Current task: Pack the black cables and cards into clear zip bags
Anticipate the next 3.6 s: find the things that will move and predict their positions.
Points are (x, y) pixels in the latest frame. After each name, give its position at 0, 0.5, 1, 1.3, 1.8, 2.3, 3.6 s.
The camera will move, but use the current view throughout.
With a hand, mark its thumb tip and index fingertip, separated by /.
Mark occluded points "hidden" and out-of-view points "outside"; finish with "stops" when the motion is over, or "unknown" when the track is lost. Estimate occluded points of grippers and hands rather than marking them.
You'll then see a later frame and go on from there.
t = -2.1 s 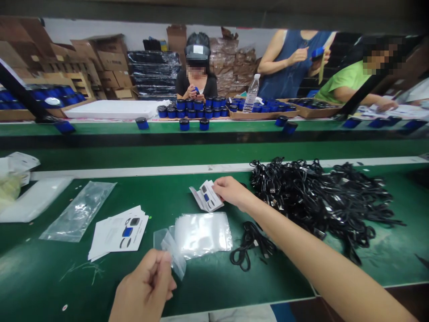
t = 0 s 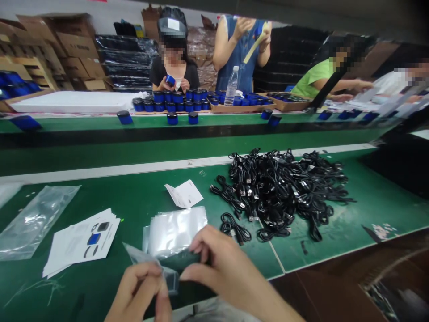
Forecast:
clear zip bag: (151, 239) (148, 240) (153, 237) (158, 237) (170, 235) (174, 247) (180, 287)
folded white instruction card: (152, 248) (145, 239) (150, 233) (156, 230) (168, 230) (172, 241) (180, 290)
coiled black cable: (238, 229) (233, 226) (182, 262) (177, 264) (187, 263) (178, 258) (181, 290)
right hand: (193, 258)/(196, 250) (228, 233)/(228, 228) (190, 264)/(179, 263) (193, 269)/(169, 263) (193, 262)/(188, 274) (187, 256)/(184, 265) (194, 263)/(196, 278)

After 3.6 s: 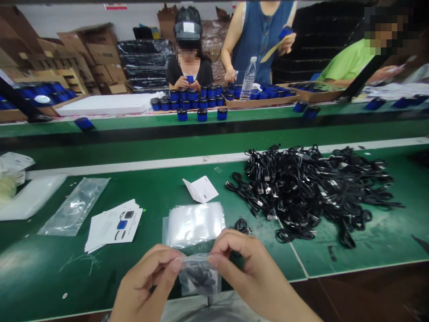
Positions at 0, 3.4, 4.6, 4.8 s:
clear zip bag: hidden (191, 248) (164, 244) (163, 236)
right hand: (212, 254)/(214, 268) (195, 265)/(188, 270) (189, 186)/(195, 193) (197, 185)/(199, 195)

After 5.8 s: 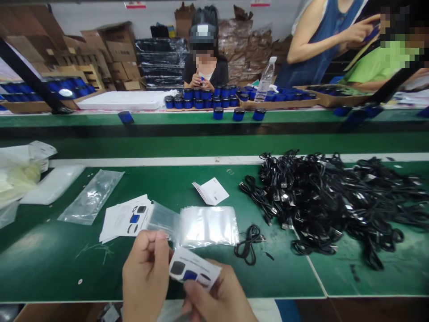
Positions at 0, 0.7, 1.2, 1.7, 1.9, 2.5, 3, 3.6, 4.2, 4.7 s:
clear zip bag: (164, 222) (180, 228) (185, 263) (189, 247) (191, 241) (197, 236) (206, 242) (205, 245) (203, 289) (209, 280)
folded white instruction card: (194, 270) (202, 253) (191, 263) (190, 246) (190, 239) (194, 231) (205, 240) (200, 235) (202, 287) (209, 282)
coiled black cable: (249, 244) (249, 244) (249, 244) (243, 243) (223, 291) (205, 256) (213, 261) (207, 247) (200, 301) (204, 283)
left hand: (163, 235)/(164, 248) (198, 265)/(202, 269) unknown
right hand: (186, 282)/(184, 277) (211, 272)/(201, 267) (212, 272)/(212, 276) (257, 243)/(249, 243) (235, 288)/(224, 283) (214, 273)/(202, 273) (215, 284)/(203, 273) (213, 252)/(218, 260) (221, 277)/(223, 289) (229, 268)/(228, 254)

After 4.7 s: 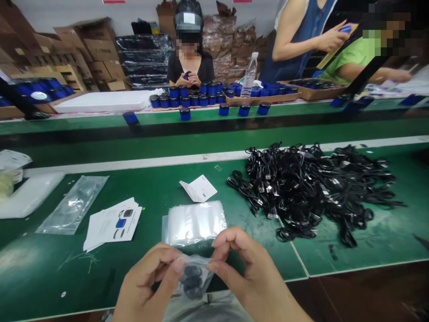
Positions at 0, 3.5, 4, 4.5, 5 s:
clear zip bag: hidden (192, 266) (177, 253) (173, 261) (159, 226)
folded white instruction card: hidden hidden hidden (195, 189) (184, 265)
right hand: (214, 262)/(212, 248) (196, 269)/(193, 275) (203, 253)/(199, 264) (182, 189)/(189, 183) (194, 254)/(199, 274)

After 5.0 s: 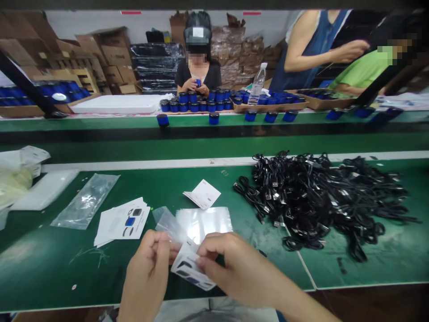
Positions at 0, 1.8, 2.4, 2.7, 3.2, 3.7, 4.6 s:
clear zip bag: (169, 225) (191, 247) (177, 230) (182, 232) (185, 235) (193, 249) (204, 285)
folded white instruction card: (194, 266) (190, 245) (177, 230) (181, 231) (181, 229) (186, 241) (206, 291)
coiled black cable: hidden hidden (210, 264) (199, 254) (206, 264) (197, 253) (202, 284)
left hand: (167, 232)/(169, 247) (201, 258)/(205, 271) (193, 249)/(197, 252) (194, 251)/(196, 263) (198, 260)/(197, 272) (203, 275)/(209, 293) (189, 264)/(192, 273)
right hand: (203, 256)/(208, 275) (240, 215)/(241, 205) (215, 270)/(198, 261) (212, 259)/(197, 250) (207, 275)/(192, 264) (207, 250)/(211, 252) (220, 255)/(222, 271)

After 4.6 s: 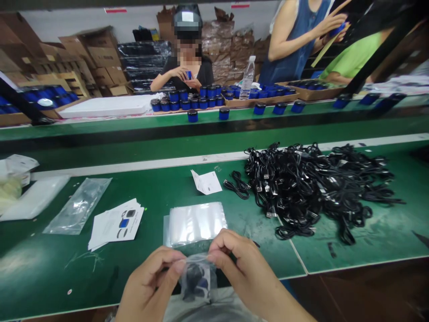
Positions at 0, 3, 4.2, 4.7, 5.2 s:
clear zip bag: hidden (190, 229) (190, 258) (174, 251) (173, 245)
left hand: (181, 260)/(185, 268) outside/(130, 282) unknown
right hand: (211, 248)/(213, 264) (202, 237)/(194, 234) (187, 250)/(189, 261) (203, 268)/(189, 253) (203, 195)/(205, 185)

